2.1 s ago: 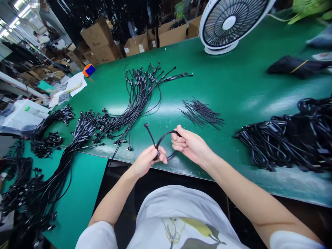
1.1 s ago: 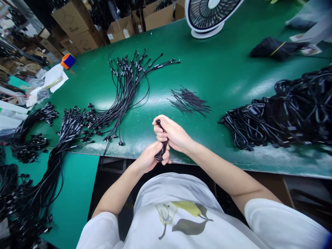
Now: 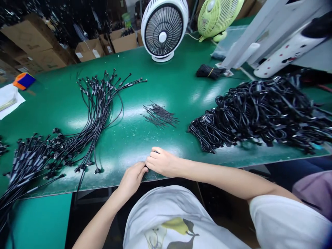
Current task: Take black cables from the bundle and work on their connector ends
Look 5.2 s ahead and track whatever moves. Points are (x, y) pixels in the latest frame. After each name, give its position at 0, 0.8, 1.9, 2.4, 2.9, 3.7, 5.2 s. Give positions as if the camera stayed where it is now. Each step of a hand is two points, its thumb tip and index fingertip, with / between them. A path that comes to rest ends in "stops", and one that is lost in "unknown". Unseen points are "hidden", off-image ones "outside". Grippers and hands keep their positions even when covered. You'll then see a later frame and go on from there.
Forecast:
black cable: (147, 165) (133, 159) (138, 168) (141, 170) (132, 156) (136, 164) (143, 161)
left hand: (147, 167)/(148, 173) (132, 163)/(137, 168) (142, 163)/(142, 167) (147, 165)/(145, 166) (133, 156)/(134, 154) (132, 157)/(139, 155) (138, 154)/(142, 154)
right hand: (149, 164)/(151, 165) (169, 111)/(170, 113) (143, 167)/(135, 166) (145, 167)/(146, 164) (135, 152)/(140, 157) (136, 160)/(140, 165) (153, 161)/(146, 156)

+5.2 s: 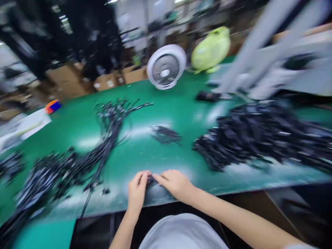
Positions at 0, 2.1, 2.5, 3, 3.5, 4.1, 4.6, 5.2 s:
black cable: (151, 180) hidden hidden (90, 161) (70, 171) (134, 177) (118, 167) (138, 184)
left hand: (146, 172)/(151, 173) (118, 186)/(123, 182) (78, 173)/(77, 167) (71, 168)/(77, 164) outside (118, 191)/(129, 196) (98, 171)/(106, 173) (134, 186)/(142, 187)
right hand: (162, 180)/(155, 174) (152, 195)/(152, 201) (159, 146)/(154, 145) (131, 154)/(123, 149) (115, 113)/(116, 115) (156, 155)/(157, 155) (171, 166)/(165, 165) (149, 203)/(158, 202)

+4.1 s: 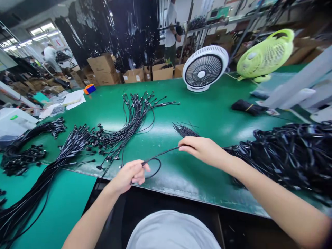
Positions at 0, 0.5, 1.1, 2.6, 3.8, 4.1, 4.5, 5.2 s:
black cable: (156, 158) (141, 147) (157, 165) (170, 170) (167, 160) (168, 180) (170, 175) (166, 164)
left hand: (143, 163)/(149, 171) (126, 145)/(131, 149) (155, 164)/(160, 169) (172, 168)/(174, 178) (168, 164)/(171, 161) (169, 176)/(168, 182) (175, 176)/(172, 179) (165, 170)/(171, 170)
right hand: (179, 146)/(178, 148) (190, 161)/(182, 160) (165, 182)/(172, 185) (170, 143)/(165, 155) (175, 172)/(174, 176) (167, 178)/(170, 180) (171, 180)/(173, 179) (168, 156)/(172, 163)

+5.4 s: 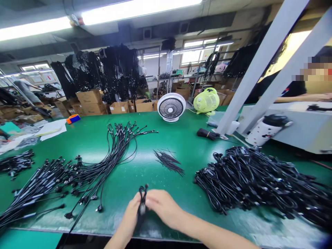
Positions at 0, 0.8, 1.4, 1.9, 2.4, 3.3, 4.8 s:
black cable: (142, 203) (145, 184) (147, 188) (269, 161) hidden hidden hidden
bundle of black cables: (21, 203) (21, 203) (21, 203) (21, 203) (21, 203) (21, 203) (4, 160)
left hand: (145, 198)/(152, 198) (147, 187)/(151, 181) (147, 186)/(146, 181) unknown
right hand: (149, 200)/(152, 207) (147, 191)/(146, 182) (155, 200)/(150, 187) (274, 166)/(275, 157) unknown

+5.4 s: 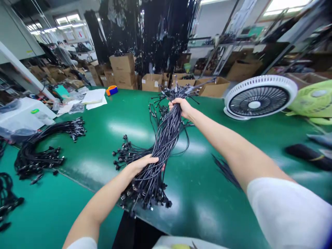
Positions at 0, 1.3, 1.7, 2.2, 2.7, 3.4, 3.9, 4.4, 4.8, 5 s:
bundle of black cables: (163, 142) (171, 145) stops
black cable: hidden (156, 142) (157, 148) (155, 158) outside (207, 224) outside outside outside outside
left hand: (159, 160)/(162, 161) (141, 149)/(142, 150) (150, 165)/(152, 158) (112, 172)/(111, 178) (137, 245)/(140, 230) (179, 236)/(187, 237) outside outside outside outside
right hand: (170, 102)/(173, 103) (175, 140)/(172, 142) (167, 146)/(161, 148) unknown

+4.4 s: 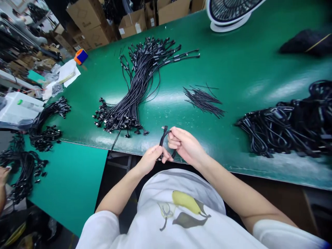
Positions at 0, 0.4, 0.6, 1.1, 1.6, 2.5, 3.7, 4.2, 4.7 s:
black cable: (166, 142) (170, 147) (173, 153) (175, 148) (158, 133) (156, 136) (170, 151) (169, 153) (163, 141)
left hand: (162, 145)/(165, 156) (169, 150)/(169, 161) (174, 155)/(176, 161) (177, 146)/(178, 151) (158, 131)/(162, 137) (156, 131)/(162, 137) (171, 147)/(179, 153) (170, 148)/(178, 152) (165, 141)/(165, 147)
right hand: (171, 129)/(173, 140) (162, 140)/(166, 139) (165, 131)/(165, 135) (169, 125)/(172, 130) (169, 147)/(170, 141) (167, 147)/(162, 150) (174, 145)/(175, 150) (171, 144)/(171, 148) (194, 126)/(192, 124)

